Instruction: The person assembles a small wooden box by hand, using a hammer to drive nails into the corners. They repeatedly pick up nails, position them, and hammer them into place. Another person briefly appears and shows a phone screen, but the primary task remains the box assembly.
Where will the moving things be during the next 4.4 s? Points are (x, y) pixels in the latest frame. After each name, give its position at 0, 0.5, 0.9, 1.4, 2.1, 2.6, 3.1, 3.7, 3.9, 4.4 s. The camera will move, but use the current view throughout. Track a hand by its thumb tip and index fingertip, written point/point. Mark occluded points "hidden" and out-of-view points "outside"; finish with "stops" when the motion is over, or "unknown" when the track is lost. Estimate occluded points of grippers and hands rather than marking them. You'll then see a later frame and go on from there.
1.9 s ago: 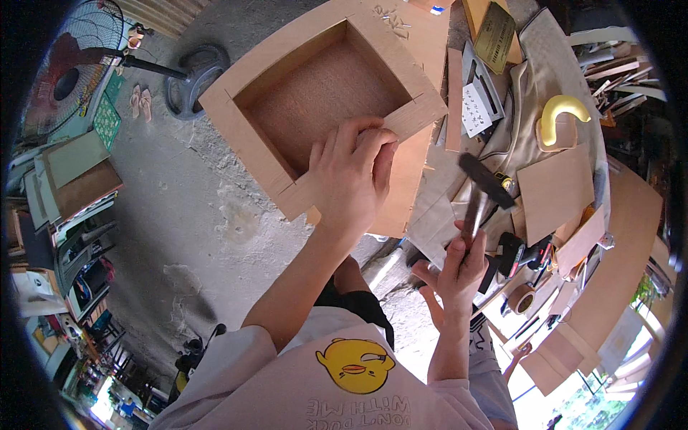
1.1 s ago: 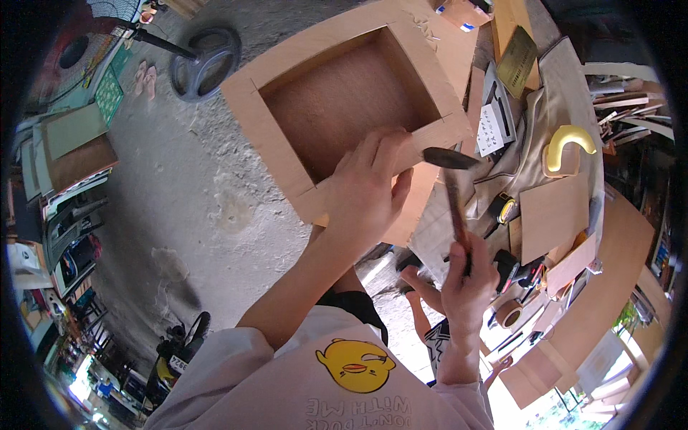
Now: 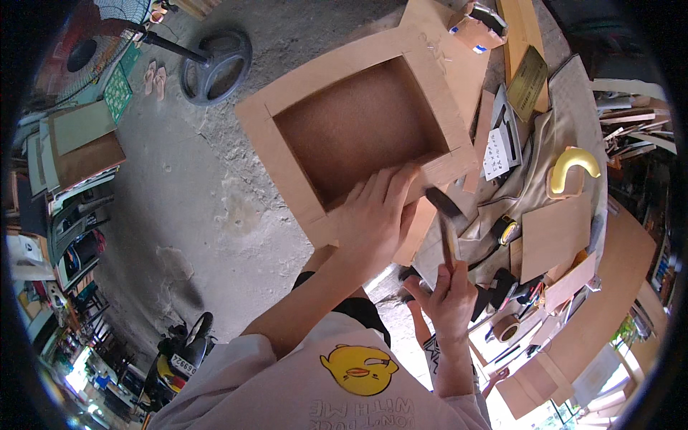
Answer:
hammer with wooden handle: (447, 228) (461, 223) (461, 223) (461, 223) (461, 223) (461, 223) (461, 223) (450, 209) (453, 210) (449, 225)
open plywood box: (358, 134) (362, 129) (361, 127) (361, 129) (360, 120) (365, 126) (365, 126) (363, 123) (357, 125) (361, 131)
small metal nail: hidden hidden hidden hidden (434, 45) (434, 132) (410, 287) (410, 174) (405, 179) (415, 186)
left hand: (416, 203)/(412, 169) (432, 190)/(404, 179) (421, 205)/(398, 197) (424, 211)/(400, 200) (418, 196)/(400, 189) (417, 204)/(420, 181) (399, 297)/(404, 278) (407, 190)/(404, 184) (402, 190)/(400, 183) (404, 195)/(403, 189)
right hand: (442, 269)/(444, 271) (469, 232)/(481, 230) (456, 62)/(453, 57) (438, 53)/(441, 49) (441, 43)/(439, 39) (482, 210)/(488, 200) (396, 296)/(418, 291) (445, 234)/(462, 228) (452, 238)/(458, 235) (446, 270)/(452, 264)

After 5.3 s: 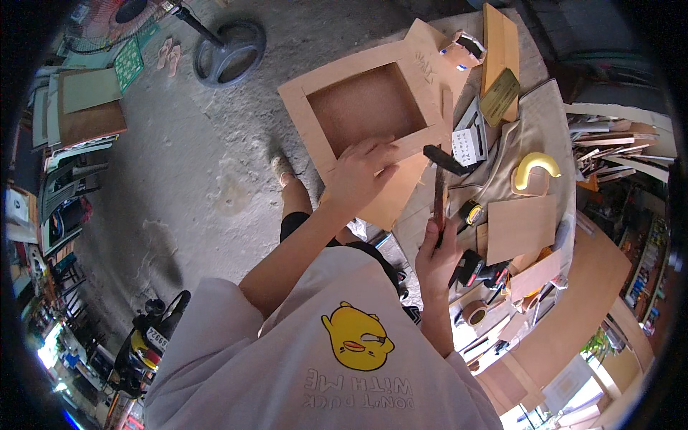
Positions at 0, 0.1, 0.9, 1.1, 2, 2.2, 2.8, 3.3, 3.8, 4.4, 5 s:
hammer with wooden handle: (441, 187) (436, 184) (469, 227) (455, 191) (434, 195) stops
open plywood box: (364, 113) (365, 111) (364, 111) (368, 111) (360, 121) (360, 127) (358, 128) (357, 131) (367, 125) stops
small metal nail: hidden hidden hidden hidden hidden hidden hidden (431, 68) (462, 145) (413, 202) hidden
left hand: (393, 164)/(392, 155) (383, 166)/(385, 154) (381, 173)/(381, 162) (381, 173)/(382, 161) (397, 170)/(375, 167) (400, 177)/(378, 172) (399, 181)/(379, 175) (398, 184)/(380, 176) (417, 159)/(412, 148) (405, 207)/(406, 197) (363, 167)/(365, 158)
right hand: (430, 223)/(434, 221) (431, 223)/(434, 222) (429, 231)/(431, 230) (429, 229)/(432, 228) (464, 151)/(464, 149) (448, 85)/(448, 80) (434, 71)/(434, 70) (433, 66)/(434, 64) (469, 140)/(466, 139) (421, 202)/(423, 197) (443, 86)/(444, 81)

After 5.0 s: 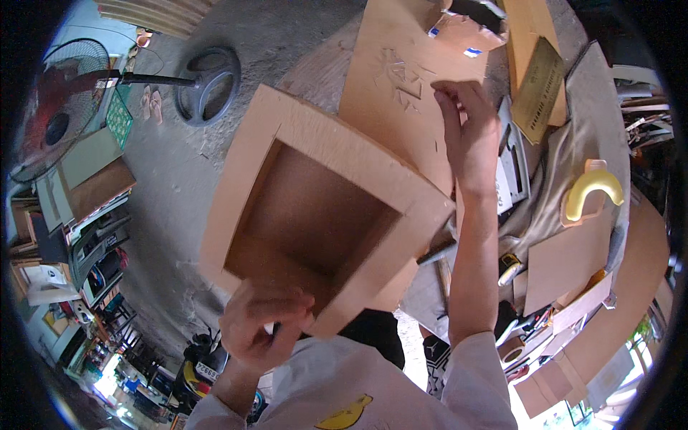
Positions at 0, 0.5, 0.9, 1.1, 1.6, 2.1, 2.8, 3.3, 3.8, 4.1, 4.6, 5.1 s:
hammer with wooden handle: (444, 275) (444, 275) (444, 275) (444, 275) (444, 275) (444, 275) (444, 275) (444, 275) (444, 275) (444, 275) (448, 273) (422, 346)
small metal nail: hidden hidden hidden hidden (423, 36) (312, 59) (265, 213) (247, 246) hidden hidden hidden (371, 276)
left hand: (308, 308)/(302, 308) (171, 195)/(157, 186) (334, 60)/(334, 55) (371, 68)/(371, 60) (407, 36)/(405, 36) (310, 65)/(294, 57) (250, 209)/(252, 196) (245, 242)/(237, 238) (325, 318)/(326, 316) (344, 299)/(342, 299) (355, 278)/(354, 275) (363, 282)/(360, 276)
right hand: (442, 95)/(441, 87) (403, 69)/(402, 59) (409, 63)/(410, 52) (439, 58)/(432, 44) (425, 37)/(421, 33) (404, 72)/(401, 65) (405, 63)/(408, 58) (393, 67)/(392, 53) (418, 262)/(425, 258) (419, 276)/(434, 269) (445, 277)/(455, 273) (422, 344)/(424, 333)

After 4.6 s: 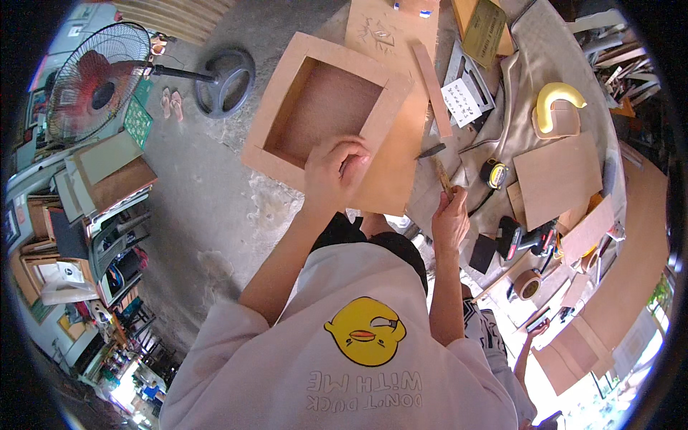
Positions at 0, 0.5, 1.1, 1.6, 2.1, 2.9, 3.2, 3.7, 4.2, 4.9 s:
hammer with wooden handle: (442, 174) (422, 189) (407, 184) (414, 188) (455, 195) (415, 184) (413, 188) (415, 147) (442, 170) (432, 166)
small metal nail: hidden hidden hidden hidden hidden hidden hidden hidden (381, 231) (372, 171)
left hand: (363, 156)/(362, 153) (369, 161)/(367, 155) (371, 160)/(369, 155) (362, 176)/(358, 162) (358, 187)/(357, 174) (357, 190)/(357, 174) (359, 190)/(357, 175) (348, 244)/(353, 237) (372, 242)/(376, 233) (370, 184)/(366, 178)
right hand: (445, 194)/(454, 191) (429, 225)/(429, 218) (418, 226)/(425, 214) (423, 227)/(429, 215) (435, 231)/(443, 220) (426, 224)/(431, 224) (423, 220)/(429, 224) (394, 173)/(401, 174) (412, 191)/(414, 192) (402, 211)/(406, 201)

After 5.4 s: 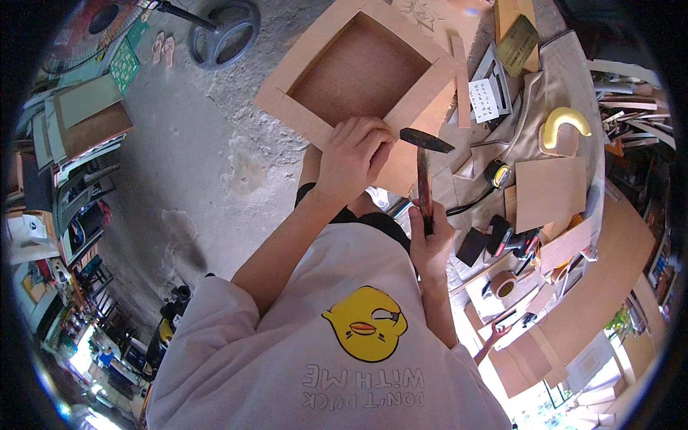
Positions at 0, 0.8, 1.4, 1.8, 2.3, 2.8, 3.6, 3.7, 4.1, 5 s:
hammer with wooden handle: (424, 172) (428, 174) (493, 221) (414, 171) (454, 207) (445, 154) stops
open plywood box: (358, 77) (361, 77) (361, 76) (360, 79) (361, 79) (352, 85) (357, 115) (356, 114) (360, 106) (360, 105)
left hand: (390, 146)/(388, 140) (393, 146)/(390, 142) (385, 160)/(371, 156) (386, 160)/(369, 158) (385, 162)/(368, 160) (395, 150)/(375, 131) (383, 175)/(365, 172) (382, 175)/(365, 170) (384, 172)/(367, 161) (384, 172)/(372, 158)
right hand: (413, 209)/(419, 202) (430, 214)/(433, 209) (436, 227)/(439, 225) (429, 218)/(431, 218) (427, 218)/(432, 217) (445, 181)/(456, 179) (435, 15)/(432, 10) (433, 15)/(430, 10) (438, 14)/(434, 6) (427, 13)/(426, 9)

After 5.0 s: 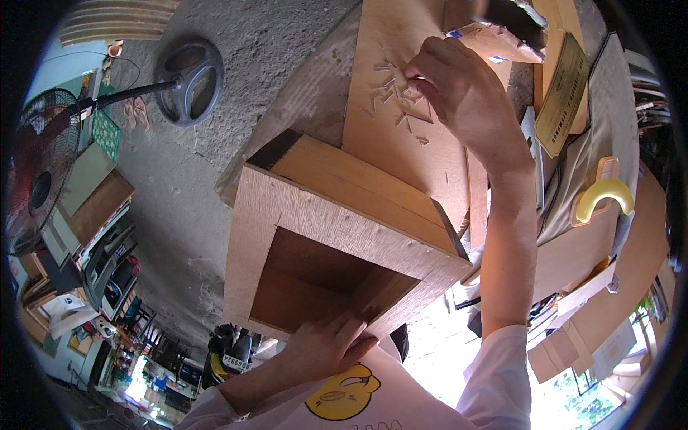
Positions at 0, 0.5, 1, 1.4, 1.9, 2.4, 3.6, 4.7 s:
hammer with wooden handle: (447, 290) (447, 290) (447, 290) (447, 290) (447, 290) (447, 290) (408, 376) (444, 412)
open plywood box: (339, 263) (333, 265) (333, 265) (333, 265) (333, 265) (333, 265) (323, 266) (329, 258)
small metal nail: (409, 80) (396, 187) (367, 333) (313, 318) (314, 349) (364, 333) (373, 323) hidden
left hand: (372, 344)/(360, 327) (360, 345)/(349, 322) (361, 350)/(354, 337) (299, 321)/(294, 314) (310, 347)/(305, 351) (361, 333)/(360, 335) (370, 324)/(367, 325) (362, 321)/(348, 318)
right hand: (417, 77)/(416, 71) (481, 140)/(485, 122) (399, 296)/(385, 278) (420, 86)/(418, 80) (442, 81)/(434, 57) (402, 278)/(404, 274) (416, 363)/(425, 355) (419, 373)/(428, 363)

